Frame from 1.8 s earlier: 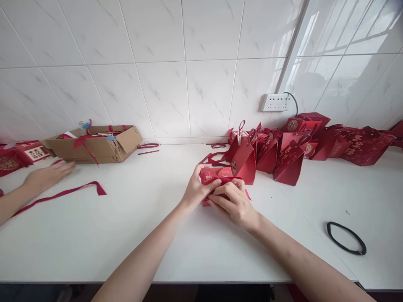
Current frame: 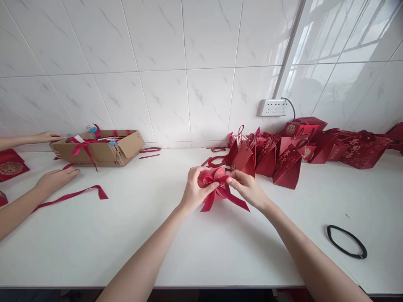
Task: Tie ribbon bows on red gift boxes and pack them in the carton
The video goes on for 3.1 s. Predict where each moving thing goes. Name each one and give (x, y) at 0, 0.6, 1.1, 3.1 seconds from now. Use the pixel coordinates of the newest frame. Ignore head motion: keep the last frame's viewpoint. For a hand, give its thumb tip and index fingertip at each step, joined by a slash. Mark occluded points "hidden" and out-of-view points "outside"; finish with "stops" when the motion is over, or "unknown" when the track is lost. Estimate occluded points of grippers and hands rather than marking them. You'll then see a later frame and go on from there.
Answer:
left hand: (217, 182)/(210, 172) (208, 177)/(207, 182) (206, 172)/(206, 181) unknown
right hand: (224, 178)/(233, 187) (226, 175)/(231, 185) (225, 175)/(230, 185) (223, 189)/(227, 185)

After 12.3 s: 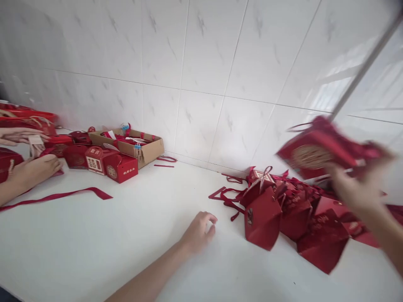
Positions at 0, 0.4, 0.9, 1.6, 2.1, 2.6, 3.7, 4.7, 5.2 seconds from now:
red gift box with gold medallion: (318, 154) (222, 227) (217, 228) (215, 247) (224, 228) (222, 229) (226, 227) (225, 227) (229, 235)
long red satin ribbon: (337, 136) (223, 216) (226, 213) (221, 231) (224, 229) (225, 229) (226, 227) (224, 228) (240, 215)
left hand: (214, 226)/(216, 223) (206, 206)/(210, 204) (209, 208)/(199, 194) (212, 221)/(213, 217) (224, 241)/(220, 208) (222, 238)/(220, 207) (211, 214)/(209, 219) (206, 217)/(203, 223) (219, 236)/(214, 206)
right hand: (322, 159)/(356, 142) (227, 245)/(240, 210) (238, 240)/(250, 212) (221, 271)/(227, 217) (221, 249)/(243, 209) (243, 241)/(250, 234) (245, 231)/(248, 245) (225, 260)/(243, 209) (239, 233)/(240, 212)

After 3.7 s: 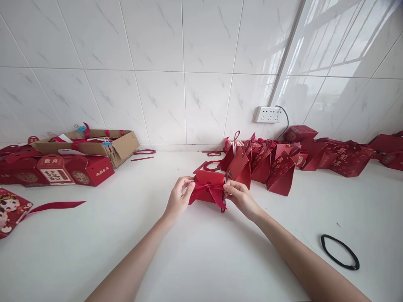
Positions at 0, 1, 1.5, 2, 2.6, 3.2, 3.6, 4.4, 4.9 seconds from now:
red gift box with gold medallion: (209, 188) (208, 189) (213, 193) (227, 182) (214, 187) (208, 196) (207, 194) (210, 196) (204, 185)
long red satin ribbon: (208, 188) (208, 189) (219, 175) (210, 166) (224, 160) (209, 180) (216, 188) (199, 169) (210, 209)
left hand: (194, 182)/(194, 188) (190, 186)/(189, 192) (204, 196)/(196, 175) (206, 208)/(207, 180) (189, 195)/(188, 168) (207, 203)/(194, 176) (208, 202)/(195, 176) (210, 211)/(199, 177) (207, 202)/(188, 171)
right hand: (223, 184)/(228, 194) (213, 212)/(220, 170) (220, 188)/(219, 175) (233, 176)/(217, 184) (229, 184)/(222, 174) (224, 183)/(231, 191) (233, 215)/(253, 231) (209, 167)/(214, 179) (210, 251)/(210, 261)

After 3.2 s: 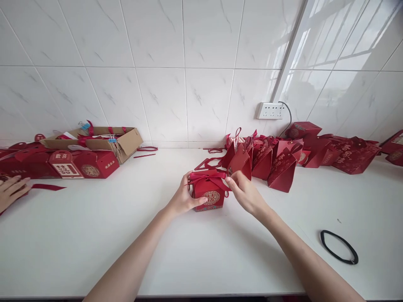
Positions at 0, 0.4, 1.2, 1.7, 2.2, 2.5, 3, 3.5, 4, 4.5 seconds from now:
red gift box with gold medallion: (208, 191) (207, 189) (210, 191) (205, 181) (195, 177) (193, 176) (186, 170) (198, 181) (197, 181) (185, 177)
long red satin ribbon: (210, 176) (210, 185) (173, 173) (195, 211) (182, 212) (181, 208) (148, 192) (177, 219) (206, 222) (212, 196)
left hand: (208, 198)/(195, 172) (208, 198)/(195, 172) (210, 206)/(200, 173) (208, 197)/(188, 167) (201, 188)/(178, 173) (200, 185)/(179, 171) (191, 179)/(174, 164) (199, 192)/(186, 168) (180, 173)/(184, 167) (174, 175)/(180, 166)
right hand: (224, 178)/(231, 187) (232, 209)/(252, 225) (209, 163)/(214, 174) (208, 242)/(208, 251) (202, 178)/(203, 183) (204, 181)/(206, 182) (220, 171)/(234, 189) (204, 182)/(201, 167) (212, 159)/(216, 167) (212, 190)/(210, 184)

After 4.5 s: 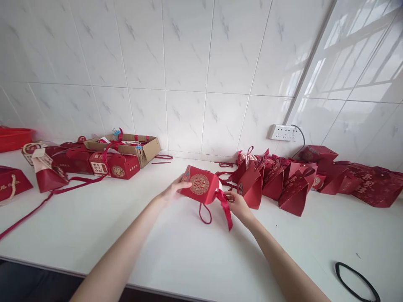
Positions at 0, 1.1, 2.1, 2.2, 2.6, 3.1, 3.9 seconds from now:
red gift box with gold medallion: (200, 185) (172, 141) (231, 183) (236, 186) (235, 187) (229, 188) (225, 191)
long red satin ribbon: (225, 206) (224, 200) (206, 193) (206, 193) (206, 193) (206, 193) hidden
small red candy with cartoon face: hidden (177, 183) (176, 182) (175, 180) (192, 167) (190, 174) (191, 182)
left hand: (193, 182)/(196, 175) (166, 142)/(163, 128) (180, 178)/(180, 173) (177, 182)/(177, 176) (195, 169)/(183, 156) (203, 173)/(185, 172) (204, 186)/(195, 188)
right hand: (223, 201)/(221, 195) (244, 193)/(235, 193) unknown

